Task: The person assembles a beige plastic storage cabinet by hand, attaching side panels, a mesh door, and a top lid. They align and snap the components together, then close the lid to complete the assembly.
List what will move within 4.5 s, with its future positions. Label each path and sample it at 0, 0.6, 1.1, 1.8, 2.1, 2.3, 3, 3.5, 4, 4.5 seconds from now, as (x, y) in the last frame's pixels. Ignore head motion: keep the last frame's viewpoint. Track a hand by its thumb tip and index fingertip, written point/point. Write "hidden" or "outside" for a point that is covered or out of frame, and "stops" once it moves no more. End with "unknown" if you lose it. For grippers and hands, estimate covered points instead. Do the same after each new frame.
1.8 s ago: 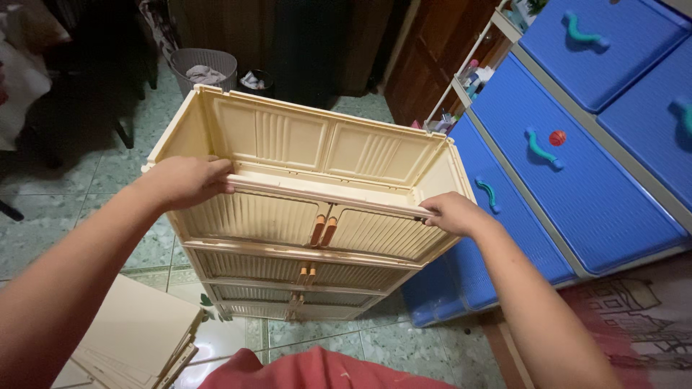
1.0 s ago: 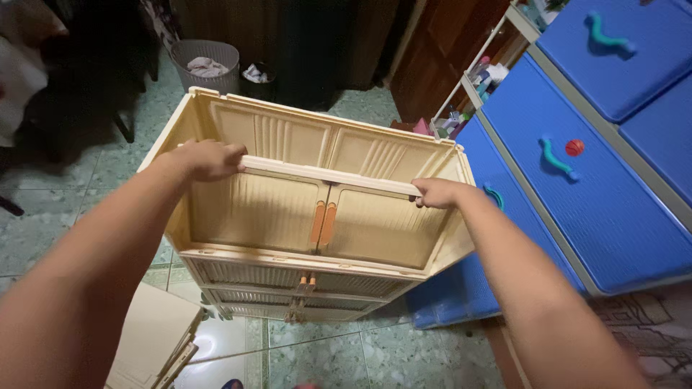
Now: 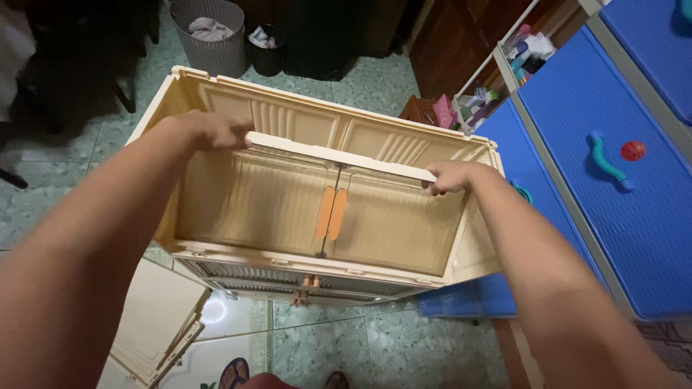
ribbed double-door cabinet panel with orange handles: (331, 212) (333, 210) (333, 217) (342, 217) (345, 220) (346, 218) (342, 213) (335, 213) (340, 217) (351, 228)
left hand: (250, 146)/(251, 128) (256, 148)/(256, 139) (252, 153)/(255, 137) (247, 173)/(250, 146) (223, 268)/(225, 252) (211, 284)/(218, 264) (226, 287)/(223, 256) (344, 305)/(362, 272) (345, 308)/(366, 272) (258, 280)/(266, 250)
right hand: (429, 195)/(427, 190) (427, 196)/(424, 189) (428, 198)/(424, 193) (433, 197)/(427, 188) (433, 199)/(427, 189) (432, 199)/(425, 189) (420, 197)/(418, 184) (414, 199)/(413, 179) (432, 204)/(431, 179) (424, 217)/(419, 198)

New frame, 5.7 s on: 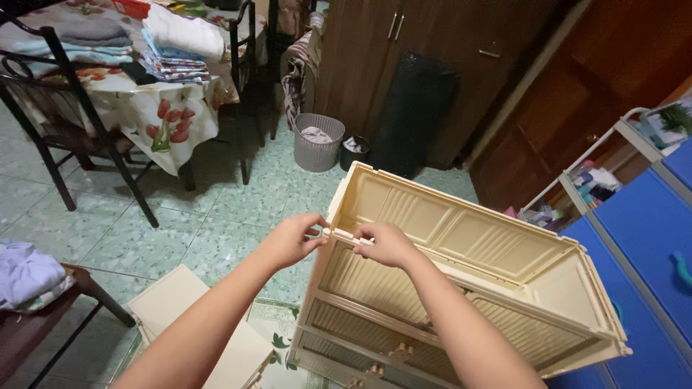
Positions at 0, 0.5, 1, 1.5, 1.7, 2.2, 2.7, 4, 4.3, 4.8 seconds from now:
left hand: (325, 242)/(325, 228) (326, 242)/(329, 224) (327, 242)/(328, 226) (332, 243)/(332, 229) (330, 243)/(330, 229) (331, 243)/(330, 227) (328, 244)/(327, 229) (331, 243)/(329, 227) (325, 265)/(323, 248) (322, 277)/(321, 267)
right hand: (355, 250)/(356, 244) (342, 254)/(352, 246) (343, 256)/(348, 247) (337, 255)/(340, 247) (336, 255)/(339, 244) (336, 254)/(339, 248) (335, 256)/(342, 249) (335, 254)/(342, 248) (344, 259)/(339, 253) (351, 228)/(343, 250)

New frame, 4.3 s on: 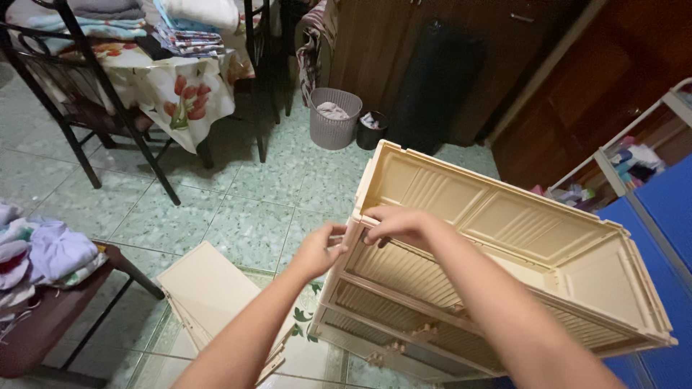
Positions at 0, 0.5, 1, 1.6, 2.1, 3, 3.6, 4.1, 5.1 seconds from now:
left hand: (345, 246)/(343, 229) (342, 258)/(341, 248) (344, 256)/(341, 247) (347, 255)/(343, 245) (357, 224)/(361, 200) (355, 224)/(361, 212) (354, 221)/(358, 209) (361, 229)/(363, 208) (600, 341)/(591, 323)
right hand: (366, 242)/(360, 235) (373, 210)/(364, 232) (365, 236)/(364, 243) (364, 237)/(363, 243) (374, 219)/(373, 229) (366, 232)/(376, 232) (364, 233)/(371, 229) (374, 244)/(383, 229) (621, 357)/(648, 321)

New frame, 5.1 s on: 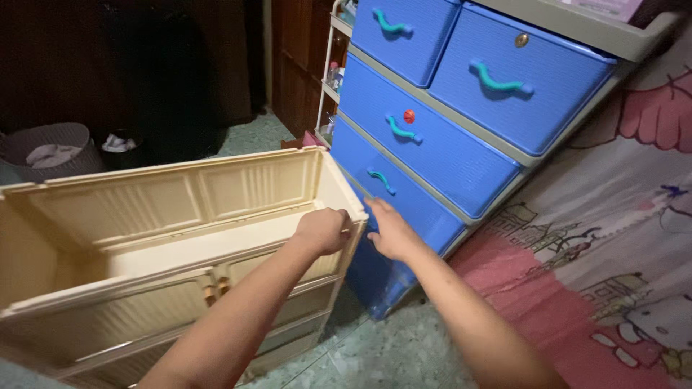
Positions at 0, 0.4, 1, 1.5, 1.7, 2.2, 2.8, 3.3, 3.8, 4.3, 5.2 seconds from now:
ribbed double-door cabinet panel with orange handles: (214, 292) (221, 297) (225, 294) (219, 295) (209, 299) (226, 308) (212, 309) (233, 300) (265, 275) (250, 280) (240, 283)
left hand: (347, 236)/(340, 226) (353, 230)/(346, 228) (349, 234)/(344, 231) (340, 217)/(344, 232) (334, 225)/(337, 241) (341, 251)/(341, 265) (303, 221)/(305, 228) (54, 283)/(52, 261) (56, 315)/(49, 290) (49, 314)/(48, 289) (55, 315)/(41, 288)
right hand: (368, 236)/(367, 199) (366, 232)/(366, 219) (362, 229)/(364, 221) (356, 252)/(358, 244) (354, 258)/(356, 250) (359, 265)/(363, 261) (348, 316)/(348, 306) (122, 300)/(101, 272) (85, 311)/(94, 291) (87, 308)/(100, 288) (102, 312)/(97, 294)

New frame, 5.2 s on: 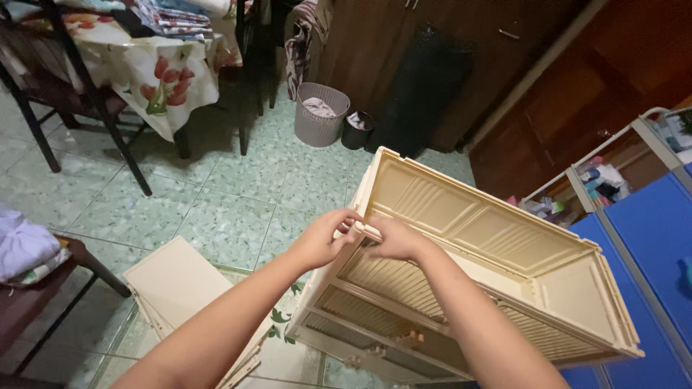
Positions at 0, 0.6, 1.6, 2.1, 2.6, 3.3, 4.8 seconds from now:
left hand: (353, 240)/(358, 218) (339, 262)/(340, 247) (344, 253)/(343, 236) (352, 241)/(349, 228) stops
right hand: (366, 255)/(365, 238) (370, 249)/(362, 248) (378, 231)/(365, 238) (361, 254)/(358, 247) stops

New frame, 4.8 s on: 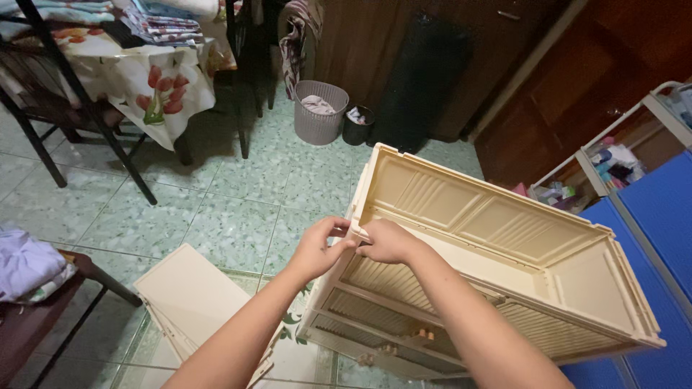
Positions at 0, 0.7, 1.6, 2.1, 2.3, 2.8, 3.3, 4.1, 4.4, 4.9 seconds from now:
ribbed double-door cabinet panel with orange handles: (479, 312) (485, 303) (498, 346) (498, 346) hidden hidden hidden hidden hidden hidden
bunch of flat beige plastic panels: (199, 304) (199, 304) (199, 304) (199, 304) (199, 304) (199, 304) (200, 325) (232, 292) (237, 289) (243, 283)
folded beige cabinet section with ribbed doors: hidden hidden hidden hidden hidden hidden (186, 350) (215, 345) (207, 351) (197, 375)
left hand: (352, 244)/(348, 226) (348, 259)/(345, 240) (309, 294)/(290, 255) outside outside (214, 373)/(192, 380) (223, 355)/(206, 364) (193, 367)/(175, 380) (177, 382)/(174, 387) outside
right hand: (360, 253)/(354, 242) (365, 234)/(362, 242) (314, 268)/(296, 245) (275, 350)/(262, 315) (284, 355)/(277, 322) (256, 342)/(263, 313) (263, 332)/(270, 325) (289, 309)/(292, 306) (292, 304)/(294, 306) (291, 303)/(301, 301)

